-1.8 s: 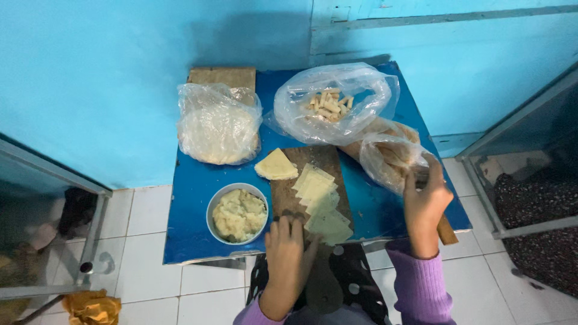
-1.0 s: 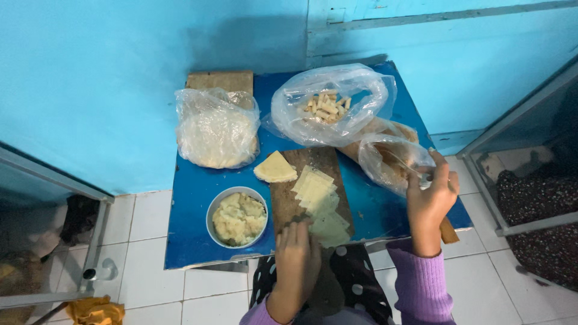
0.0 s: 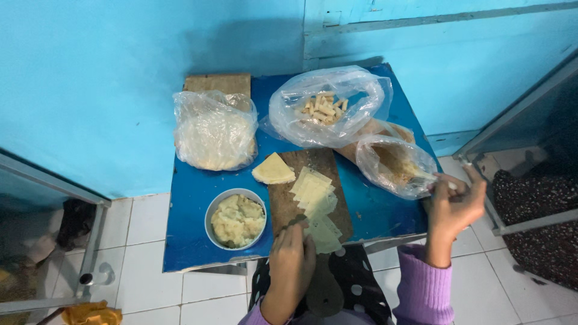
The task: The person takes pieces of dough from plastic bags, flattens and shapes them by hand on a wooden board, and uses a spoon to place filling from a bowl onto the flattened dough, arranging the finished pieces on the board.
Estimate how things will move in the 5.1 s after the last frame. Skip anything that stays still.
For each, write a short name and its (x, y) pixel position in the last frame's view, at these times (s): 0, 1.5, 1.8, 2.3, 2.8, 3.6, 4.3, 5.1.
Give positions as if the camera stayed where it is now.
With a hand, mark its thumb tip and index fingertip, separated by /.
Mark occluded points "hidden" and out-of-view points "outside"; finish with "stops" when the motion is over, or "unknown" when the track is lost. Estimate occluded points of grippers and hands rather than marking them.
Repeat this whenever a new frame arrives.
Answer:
clear plastic spoon: (421, 175) (358, 220) (407, 168) (395, 168) stops
left hand: (309, 238)/(304, 226) (309, 242)/(305, 224) (311, 244)/(309, 226) (314, 244)/(314, 236) (317, 248)/(317, 241) (317, 257)/(315, 243) (313, 246)/(316, 239) (311, 238)/(313, 230)
right hand: (445, 177)/(465, 163) (386, 226)/(405, 213) (420, 178)/(438, 164) (333, 253)/(350, 227) (326, 249)/(338, 236) (330, 255)/(329, 240) (328, 243)/(326, 223) (328, 233)/(317, 212)

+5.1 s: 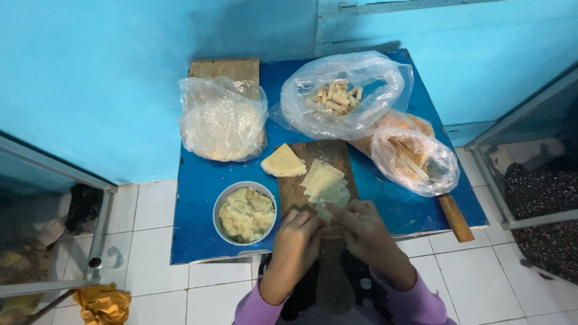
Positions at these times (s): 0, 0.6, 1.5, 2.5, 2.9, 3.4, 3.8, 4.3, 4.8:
clear plastic spoon: (411, 162) (411, 162) (411, 162) (409, 162) (401, 156) (413, 157) (435, 170) (345, 218) (340, 220)
thin dough wrapper: (329, 227) (324, 218) (324, 213) hidden hidden hidden hidden hidden hidden
left hand: (320, 231)/(322, 224) (318, 226)/(318, 218) (330, 228)/(318, 196) (320, 228)/(309, 225) (315, 222)/(309, 213) stops
right hand: (337, 227)/(327, 205) (333, 227)/(325, 208) (342, 218)/(351, 181) (414, 170)/(434, 148) (409, 164)/(424, 145) (424, 160)/(433, 138) (462, 174)/(481, 155) (374, 217)/(380, 194) (367, 222)/(380, 202)

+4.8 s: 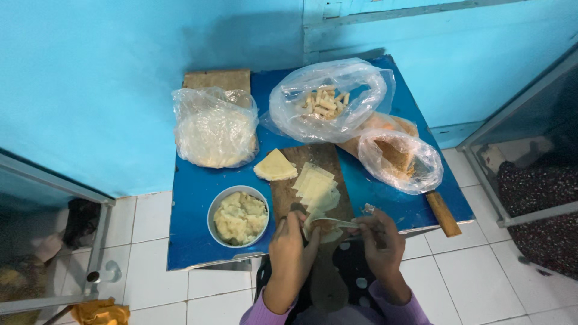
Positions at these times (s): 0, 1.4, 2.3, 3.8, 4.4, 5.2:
clear plastic spoon: (334, 222) (338, 220) (398, 165) stops
left hand: (316, 229)/(303, 220) (314, 233)/(302, 221) (308, 233)/(308, 226) (314, 244)/(317, 231) stops
right hand: (361, 222)/(372, 203) (367, 222)/(387, 195) (350, 227)/(368, 197) (330, 251)/(334, 227) (330, 244)/(331, 227) (326, 238)/(326, 215)

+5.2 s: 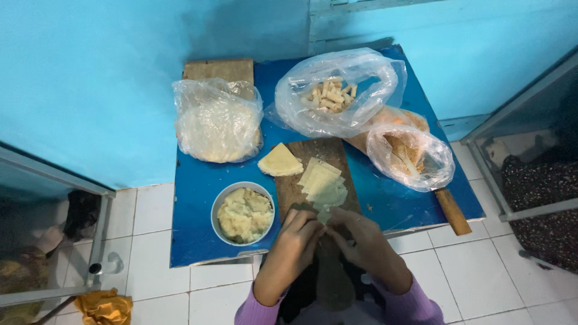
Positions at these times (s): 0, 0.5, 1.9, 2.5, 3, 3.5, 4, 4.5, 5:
clear plastic spoon: (407, 161) (407, 161) (407, 161) (407, 161) (405, 158) (403, 155) (407, 155) (430, 170) (336, 222)
thin dough wrapper: (324, 222) (321, 215) (334, 216) (332, 217) (362, 85) stops
thin dough wrapper: hidden hidden hidden hidden (320, 180) (320, 180) (320, 181) (324, 226) (325, 228)
left hand: (318, 236)/(321, 228) (316, 224)/(318, 217) (336, 226)/(325, 198) (333, 226)/(320, 199) (313, 207)/(304, 195) (320, 204)/(308, 199) (318, 201)/(310, 191) (313, 226)/(309, 212) (308, 231)/(304, 220)
right hand: (330, 233)/(331, 211) (328, 228)/(328, 209) (343, 218)/(349, 186) (340, 223)/(343, 186) (389, 145)/(415, 100) (406, 164)/(422, 148) (415, 159)/(422, 144) (453, 177)/(473, 168) (364, 222)/(373, 207)

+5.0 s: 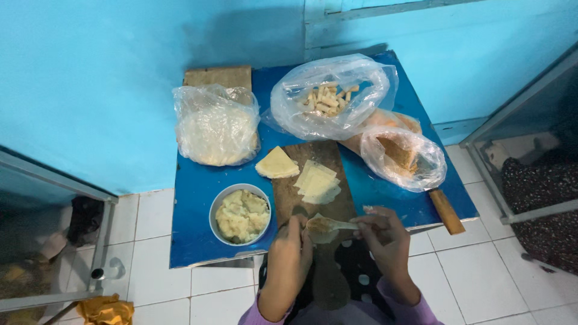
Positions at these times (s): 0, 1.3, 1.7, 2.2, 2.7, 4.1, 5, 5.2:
clear plastic spoon: (334, 224) (330, 231) (345, 222) (413, 166) stops
left hand: (306, 233)/(302, 222) (316, 234)/(304, 218) (310, 236)/(301, 225) (308, 237)/(306, 230) (315, 238)/(312, 232) (319, 238)/(319, 223) (319, 242)/(319, 233) (320, 248)/(319, 235)
right hand: (361, 223)/(370, 208) (363, 235)/(371, 221) (376, 228)/(390, 212) (434, 188)/(453, 171) (337, 236)/(345, 208) (331, 236)/(347, 212) (333, 248)/(336, 224) (331, 243)/(330, 226)

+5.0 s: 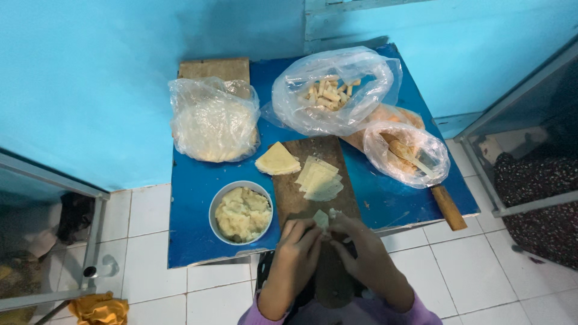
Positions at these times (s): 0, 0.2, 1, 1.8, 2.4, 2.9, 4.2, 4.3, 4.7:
thin dough wrapper: (322, 225) (322, 224) (320, 220) (318, 216) (315, 209) (320, 206) hidden hidden hidden
thin dough wrapper: hidden hidden hidden hidden (317, 178) (317, 178) (317, 180) (317, 182) (315, 207)
left hand: (320, 238)/(320, 229) (321, 244)/(320, 232) (316, 231)/(317, 223) (314, 224)/(314, 220) (309, 218)/(312, 209) (318, 215)/(308, 190) (307, 190)/(302, 183) (307, 192)/(304, 187) (303, 220)/(303, 214)
right hand: (334, 245)/(336, 220) (330, 239)/(330, 222) (329, 228)/(326, 208) (330, 221)/(323, 203) (326, 218)/(320, 201) (329, 211)/(339, 186) (412, 158)/(426, 141) (414, 157)/(427, 140) (429, 161)/(444, 149)

